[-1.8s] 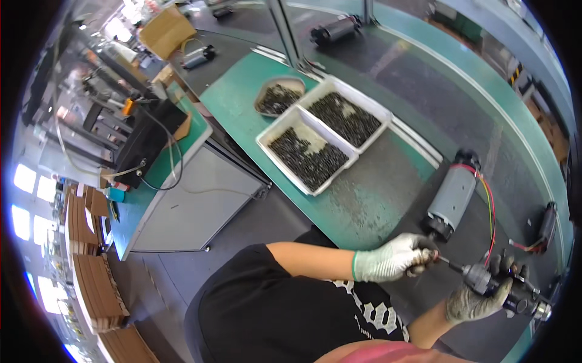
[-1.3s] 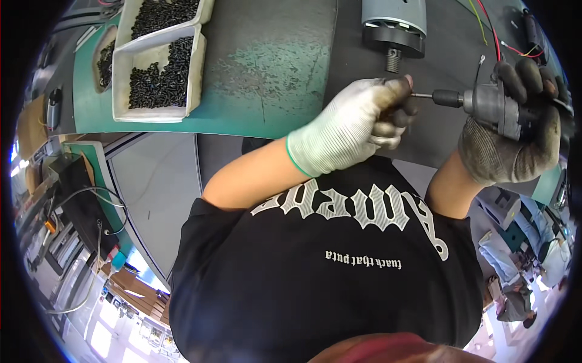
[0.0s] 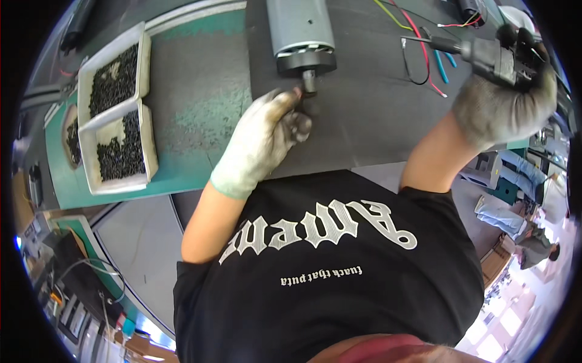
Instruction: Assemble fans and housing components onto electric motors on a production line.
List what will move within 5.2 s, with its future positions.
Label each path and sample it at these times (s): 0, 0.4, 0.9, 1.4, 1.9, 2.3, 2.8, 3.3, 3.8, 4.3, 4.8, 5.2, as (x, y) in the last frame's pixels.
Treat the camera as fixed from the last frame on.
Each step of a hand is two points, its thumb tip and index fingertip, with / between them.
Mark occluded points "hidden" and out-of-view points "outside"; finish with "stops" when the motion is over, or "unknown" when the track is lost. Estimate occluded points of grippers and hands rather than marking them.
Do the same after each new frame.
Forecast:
pneumatic screwdriver with orange hose: (491, 59) (500, 56) (499, 37) stops
blue-handled snap ring pliers: (441, 60) (441, 60) (445, 47) (453, 48) (457, 52) (456, 56) (444, 51) (444, 53) (457, 70) outside outside outside
gray electric motor with black fan and wires: (301, 25) (301, 25) (301, 25) (301, 25) (301, 25) (301, 25) (301, 25) (301, 25) (301, 25) (301, 25) (301, 25) (289, 21)
small black retaining ring: hidden hidden hidden hidden hidden hidden hidden hidden hidden (321, 53) (359, 39) (387, 32)
left hand: (288, 93)/(305, 96) (115, 148)/(117, 148) (68, 129)/(64, 134) (73, 121)/(71, 123) (72, 125)/(70, 126) (69, 136)/(70, 137) (62, 139)/(63, 134) (63, 135)/(66, 121) (176, 54)/(189, 43) (304, 36)/(298, 14) outside outside
right hand: (539, 66)/(528, 38) (476, 62)/(484, 54) (447, 52)/(454, 49) (444, 53)/(451, 50) (441, 52)/(447, 49) (439, 55)/(446, 52) (438, 51)/(448, 47) (437, 52)/(447, 49) (427, 60)/(436, 25) (413, 77)/(403, 15) outside outside

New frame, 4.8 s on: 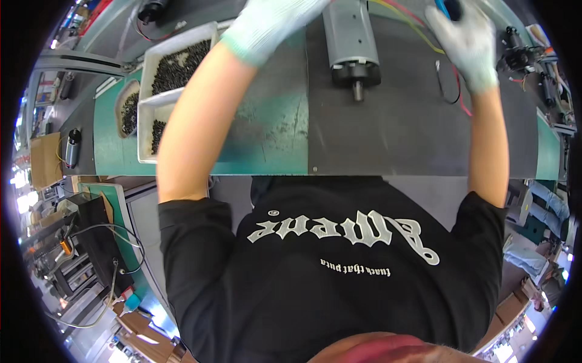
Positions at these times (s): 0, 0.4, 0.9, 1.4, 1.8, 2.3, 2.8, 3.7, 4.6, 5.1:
blue-handled snap ring pliers: (443, 9) (399, 12) (492, 91) (470, 40) (481, 89) (479, 96) stops
gray electric motor with black fan and wires: (351, 38) (350, 44) (412, 72) (355, 77) (353, 74) (388, 79) (408, 84) outside stops
gray electric motor with black fan and wires: (153, 9) (153, 9) (153, 9) (153, 9) (153, 9) (153, 9) (153, 9) (153, 9) outside (367, 35)
small black retaining ring: (405, 60) (426, 56) (449, 52) hidden hidden hidden hidden hidden hidden hidden
left hand: outside outside (458, 125)/(432, 14) (393, 112)/(381, 27) (410, 135)/(391, 23) (442, 134)/(433, 24) (436, 136)/(410, 1) (284, 156)/(276, 148) (222, 159)/(212, 150) (188, 51)/(184, 46)
right hand: (431, 9)/outside (393, 20)/(388, 23) (497, 100)/(494, 59) (451, 48)/(439, 9) (451, 87)/(465, 73) (362, 124)/(373, 75) (353, 125)/(369, 84) outside (354, 40)/(365, 39) (449, 93)/(442, 79)

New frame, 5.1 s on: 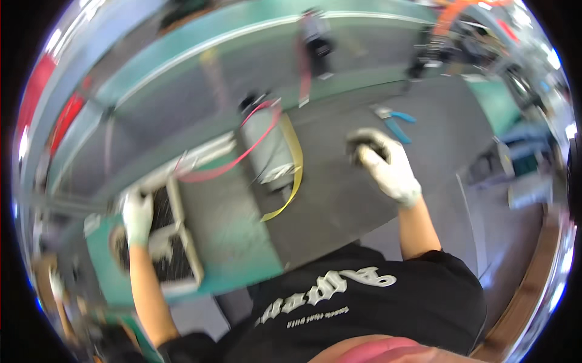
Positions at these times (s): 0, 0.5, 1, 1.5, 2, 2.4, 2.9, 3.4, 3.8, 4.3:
pneumatic screwdriver with orange hose: (420, 59) (407, 59) (419, 96) (369, 150) (373, 147) (381, 221) (350, 185) (357, 177) (363, 195) (359, 191)
left hand: (146, 196)/(141, 191) (138, 199)/(128, 191) (146, 195)/(140, 185) (140, 201)/(137, 192) (131, 203)/(123, 193) (238, 239)/(254, 217) (253, 223)/(275, 217) (281, 234)/(280, 205) (288, 233)/(295, 218) (299, 224)/(301, 214)
right hand: (359, 151)/(350, 141) (401, 63)/(397, 48) (398, 103)/(397, 86) (349, 172)/(344, 150) (349, 168)/(346, 147) (446, 181)/(416, 157) (397, 173)/(372, 155) (396, 165)/(375, 149) (396, 175)/(377, 158) (385, 171)/(369, 154)

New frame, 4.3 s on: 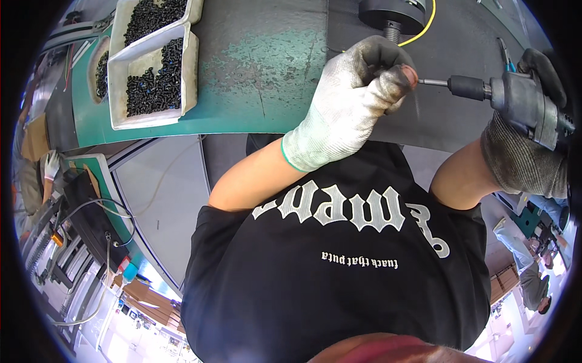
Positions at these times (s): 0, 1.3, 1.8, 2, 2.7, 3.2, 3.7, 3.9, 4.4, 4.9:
pneumatic screwdriver with orange hose: (527, 104) (501, 59) (489, 47) (492, 38) (506, 55) (514, 66) (526, 97) (530, 115) (530, 122) (498, 58)
gray electric motor with black fan and wires: (392, 9) (396, 4) (396, 9) (393, 4) outside outside outside outside outside outside
left hand: (413, 74)/(400, 66) (397, 48)/(403, 44) (396, 45)/(404, 44) (386, 35)/(401, 39) (125, 77)/(122, 76) (141, 65)/(135, 57) (411, 57)/(432, 62) (417, 62)/(433, 66) (428, 63)/(432, 81) (373, 30)/(395, 44)
right hand: (532, 109)/(522, 76) (509, 47)/(500, 29) (507, 52)/(500, 36) (521, 55)/(515, 39) unknown

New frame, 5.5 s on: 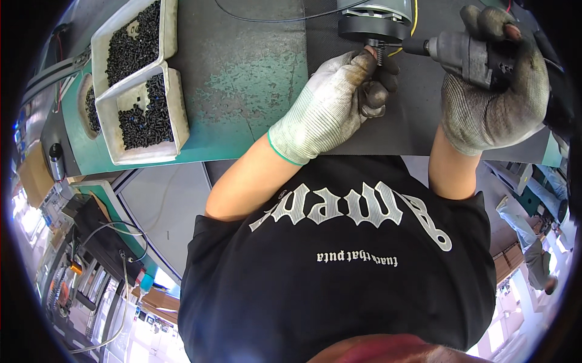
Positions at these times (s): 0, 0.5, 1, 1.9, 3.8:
pneumatic screwdriver with orange hose: (473, 59) (465, 42) (526, 60) hidden hidden
blue-handled snap ring pliers: (507, 74) (507, 74) (507, 74) (498, 52) (443, 70)
gray electric motor with black fan and wires: (375, 14) (376, 12) outside stops
left hand: (365, 50)/(391, 64) (376, 42)/(394, 64) (246, 85)/(239, 73) (88, 114)/(87, 114) outside

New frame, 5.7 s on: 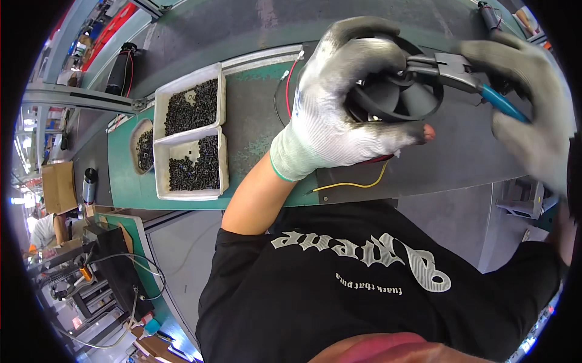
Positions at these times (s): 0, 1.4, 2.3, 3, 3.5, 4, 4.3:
blue-handled snap ring pliers: (466, 77) (455, 84) stops
gray electric motor with black fan and wires: (393, 83) outside outside stops
gray electric motor with black fan and wires: (120, 71) (120, 71) (142, 52) (194, 13) (342, 45) (350, 61) (350, 61)
left hand: (418, 139)/(406, 41) (167, 201)/(164, 189) (144, 167)/(133, 168) (143, 158)/(133, 159) (143, 120)/(134, 115) (196, 88)/(190, 78) (201, 79)/(195, 74)
right hand: (409, 63)/(381, 10) outside (129, 73)/(127, 79) outside (374, 108)/(381, 105) (478, 113)/(483, 97) (512, 84)/(510, 68)

